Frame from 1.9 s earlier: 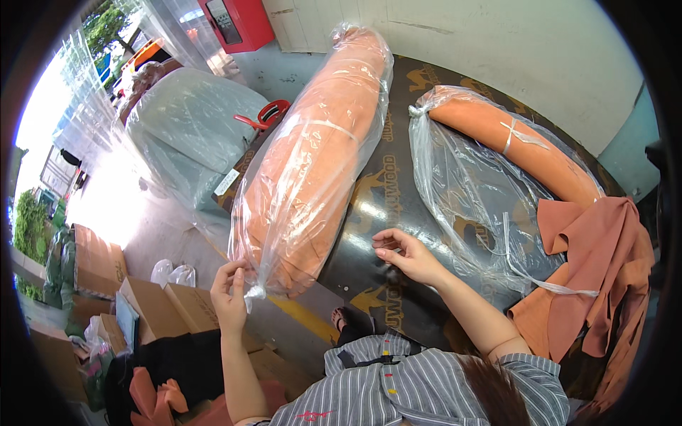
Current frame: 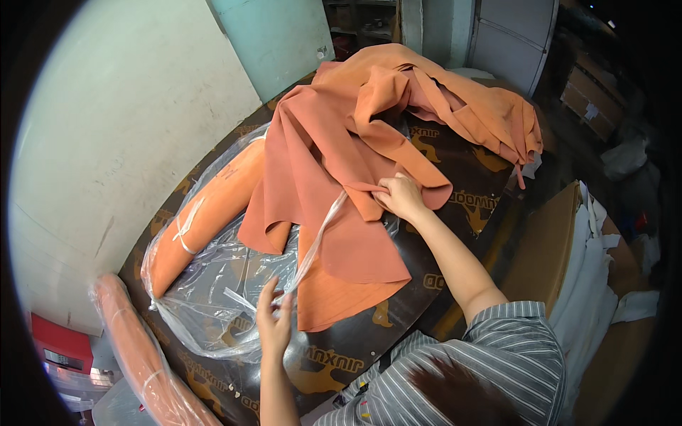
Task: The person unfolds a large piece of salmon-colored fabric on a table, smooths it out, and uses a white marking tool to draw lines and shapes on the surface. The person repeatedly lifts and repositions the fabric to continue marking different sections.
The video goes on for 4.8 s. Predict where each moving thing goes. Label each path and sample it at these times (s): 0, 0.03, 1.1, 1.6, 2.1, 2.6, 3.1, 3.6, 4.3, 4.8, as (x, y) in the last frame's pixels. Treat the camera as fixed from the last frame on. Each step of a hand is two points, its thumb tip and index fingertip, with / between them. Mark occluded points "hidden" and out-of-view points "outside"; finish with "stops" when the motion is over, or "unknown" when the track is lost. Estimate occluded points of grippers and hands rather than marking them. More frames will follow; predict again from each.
large salmon-colored fabric sheet: (336, 192) (335, 195) (355, 216) (415, 177) (458, 210) (394, 258) (67, 97) (324, 252) (332, 242) (332, 242)
white plastic tie strip: (298, 275) (298, 275) (192, 357) (177, 348) stops
left hand: (270, 316)/(254, 298) (301, 301)/(274, 277) (234, 332)/(220, 333) (340, 309)/(333, 321) (368, 326)/(356, 332) (196, 268)/(200, 265) unknown
right hand: (374, 197)/(380, 190) (372, 204)/(381, 199) (444, 214)/(453, 200) (633, 166)/(616, 149) unknown

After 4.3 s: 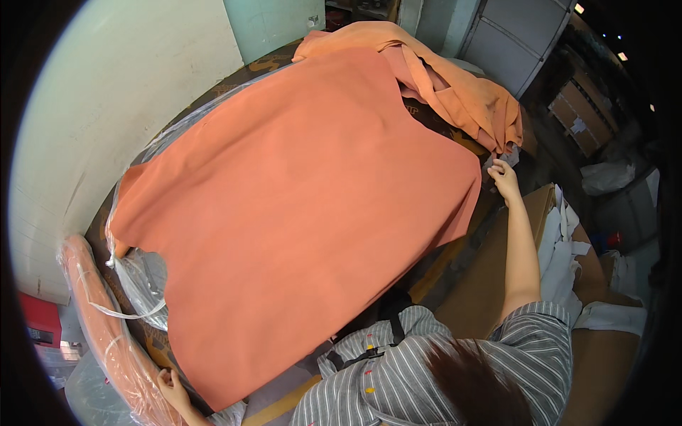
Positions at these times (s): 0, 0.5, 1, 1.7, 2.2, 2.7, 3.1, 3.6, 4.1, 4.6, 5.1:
left hand: (173, 367)/(169, 366) (354, 244)/(351, 241) (382, 291)/(386, 300) (302, 366)/(309, 333) (325, 365)/(327, 343) (415, 347)/(409, 340) (458, 334)/(454, 331) (454, 352)/(449, 349) (471, 202)/(463, 197) (484, 116)/(470, 107) (471, 80)/(464, 75)
right hand: (491, 169)/(495, 162) (521, 109)/(518, 104) (457, 136)/(452, 127) (407, 119)/(399, 115) (337, 134)/(317, 120) (261, 192)/(244, 195) (278, 119)/(262, 112) (448, 164)/(439, 147) (527, 131)/(524, 123) (499, 116)/(492, 111) (445, 78)/(441, 77)

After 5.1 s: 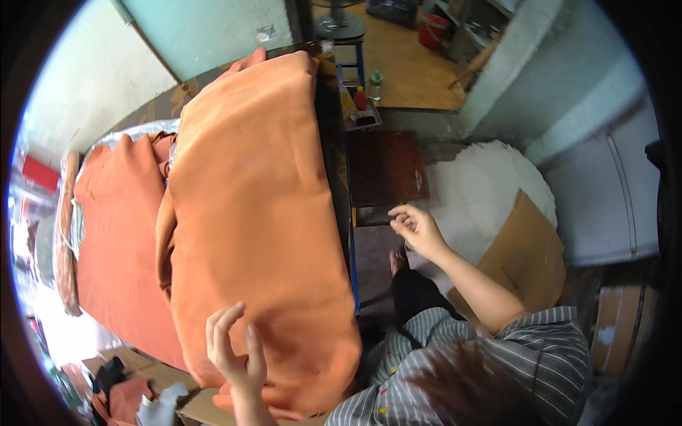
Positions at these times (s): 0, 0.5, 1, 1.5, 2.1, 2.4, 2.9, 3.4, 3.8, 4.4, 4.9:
white chalk stick: hidden hidden hidden hidden (395, 111) (346, 131) (190, 328) (139, 308) (150, 307) (160, 281) (180, 255)
left hand: (251, 326)/(242, 310) (345, 127)/(342, 113) (331, 109)/(314, 87) (332, 100)/(318, 85) (381, 105)/(369, 87) (332, 376)/(319, 358) outside (173, 412)/(173, 406) (127, 364)/(129, 360) (104, 313)/(104, 307) (108, 312)/(106, 307)
right hand: (392, 224)/(390, 215) (361, 134)/(361, 133) (349, 136)/(349, 138) (346, 134)/(347, 135) (392, 108)/(390, 110) (352, 132)/(347, 126) (193, 329)/(185, 322) (138, 308)/(140, 305) (149, 307)/(152, 306) (159, 278)/(161, 277) (178, 253)/(181, 255)

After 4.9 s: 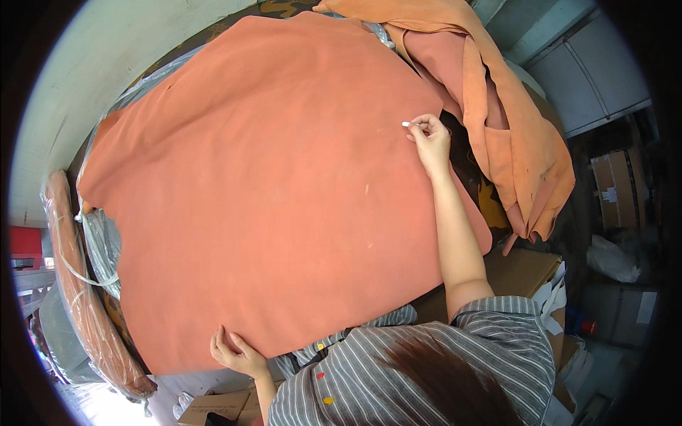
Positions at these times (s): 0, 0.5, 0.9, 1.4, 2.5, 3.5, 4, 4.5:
white chalk stick: (409, 125) (437, 118) (428, 124) (437, 107) (326, 62) (353, 46) (310, 24) (352, 148)
right hand: (407, 123)/(409, 125) (439, 119)/(439, 119) (427, 123)/(430, 125) (423, 103)/(428, 106) (330, 64)/(334, 65) (345, 43)/(353, 45) (308, 27)/(312, 28) (351, 148)/(358, 148)

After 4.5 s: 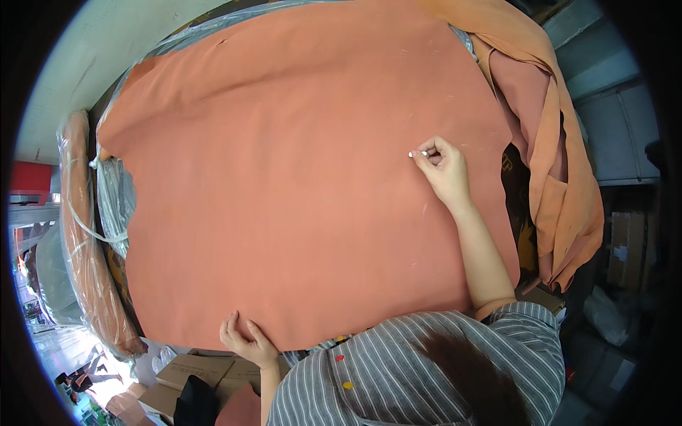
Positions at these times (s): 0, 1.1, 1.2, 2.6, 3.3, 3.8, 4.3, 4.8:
white chalk stick: (416, 154) (270, 161) (266, 156) (195, 163) (138, 207) (146, 260) (140, 267) (136, 280)
left hand: (248, 322)/(236, 315) (162, 329)/(159, 322) (156, 328)/(154, 321) (146, 310)/(144, 311) (146, 314)/(139, 311) (145, 309)/(139, 306) (141, 309)/(134, 305) (167, 337)/(166, 328)
right hand: (414, 154)/(421, 156) (264, 162)/(275, 163) (263, 158)/(274, 161) (195, 162)/(202, 162) (138, 207)/(142, 206) (148, 260)/(148, 258) (140, 269)/(142, 265) (136, 281)/(137, 278)

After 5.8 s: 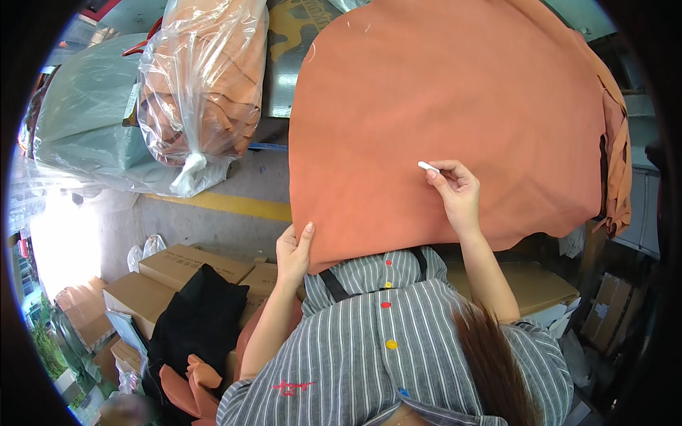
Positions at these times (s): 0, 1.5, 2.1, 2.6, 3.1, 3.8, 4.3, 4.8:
large salmon-colored fabric sheet: (442, 112) (447, 118) (491, 123) (515, 114) outside (514, 94) (502, 93) (487, 87)
white chalk stick: (427, 167) (334, 207) (531, 224) (570, 230) (581, 213) (597, 184) (515, 135) (552, 157)
left hand: (311, 223)/(317, 218) (304, 226)/(308, 217) (304, 244)/(306, 223) (194, 106)/(212, 87) unknown
right hand: (430, 173)/(429, 165) (334, 211)/(337, 205) (534, 229)/(529, 222) (573, 232)/(570, 226) unknown

